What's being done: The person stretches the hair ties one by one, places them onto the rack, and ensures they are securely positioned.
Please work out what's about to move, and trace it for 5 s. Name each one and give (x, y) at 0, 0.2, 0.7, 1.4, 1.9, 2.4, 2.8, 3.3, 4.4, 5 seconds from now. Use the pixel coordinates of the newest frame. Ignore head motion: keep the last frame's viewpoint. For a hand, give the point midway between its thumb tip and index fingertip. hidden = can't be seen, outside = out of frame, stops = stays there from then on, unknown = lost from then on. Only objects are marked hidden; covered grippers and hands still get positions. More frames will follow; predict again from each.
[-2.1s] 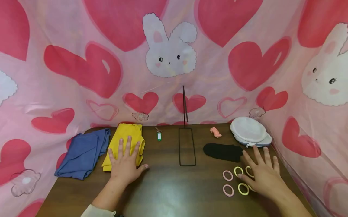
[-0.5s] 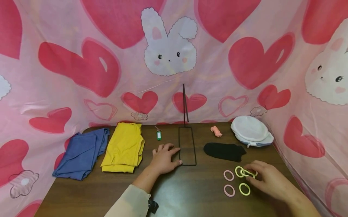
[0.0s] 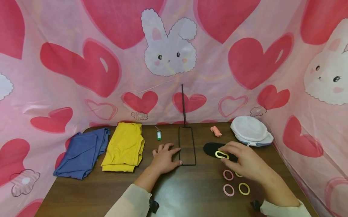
yellow hair tie: (222, 155) (212, 146) (197, 129) (189, 117) (187, 104) (186, 93) (183, 90) stops
right hand: (221, 157) (211, 149) (196, 131) (187, 119) (185, 105) (185, 93) (185, 90) (193, 105) (212, 149) (224, 165)

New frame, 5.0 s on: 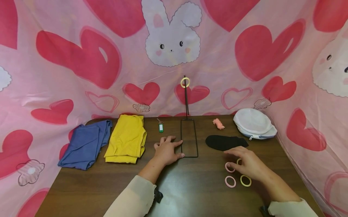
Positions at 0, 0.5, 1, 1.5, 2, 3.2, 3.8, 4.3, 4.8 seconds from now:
pink hair tie: (230, 167) (230, 167) (231, 166) (225, 160) (217, 151) (194, 125) (190, 114) (191, 105) (189, 93)
right hand: (227, 159) (230, 167) (230, 167) (225, 162) (217, 153) (194, 127) (192, 117) (192, 108) (189, 96)

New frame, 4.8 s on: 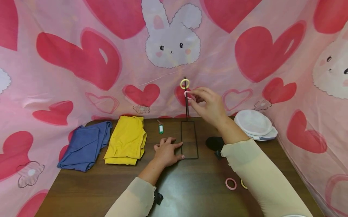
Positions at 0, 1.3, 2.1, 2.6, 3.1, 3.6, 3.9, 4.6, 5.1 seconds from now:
pink hair tie: (189, 95) (185, 85) stops
right hand: (189, 97) (193, 96) (210, 122) (220, 141) (230, 156) (239, 163) stops

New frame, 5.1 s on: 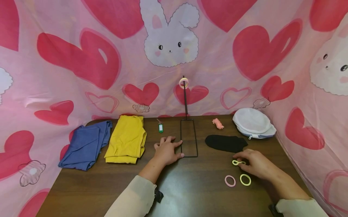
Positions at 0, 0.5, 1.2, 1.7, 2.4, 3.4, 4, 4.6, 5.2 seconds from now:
yellow hair tie: (239, 163) (227, 156) (210, 141) (200, 128) (190, 116) (189, 93) (183, 85) stops
right hand: (238, 163) (226, 157) (208, 142) (200, 129) (191, 116) (188, 94) (189, 91) (196, 106) (207, 124)

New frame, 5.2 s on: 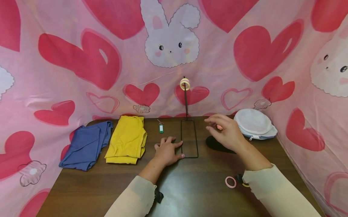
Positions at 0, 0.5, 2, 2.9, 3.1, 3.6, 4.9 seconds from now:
yellow hair tie: hidden hidden (255, 162) (250, 158) (247, 155) (233, 147) (199, 124)
right hand: (207, 125) (221, 139) (253, 163) (250, 160) (247, 156) (234, 149) (198, 125)

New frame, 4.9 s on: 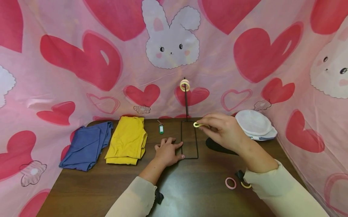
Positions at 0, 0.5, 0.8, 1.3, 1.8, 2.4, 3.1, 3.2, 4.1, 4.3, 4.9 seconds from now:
yellow hair tie: (199, 125) (193, 118) (191, 116) (191, 108) (186, 97) (183, 88) stops
right hand: (198, 126) (193, 120) (191, 118) (190, 110) (186, 96) (187, 88) (195, 104) (197, 107) (212, 140) (214, 148) (222, 166)

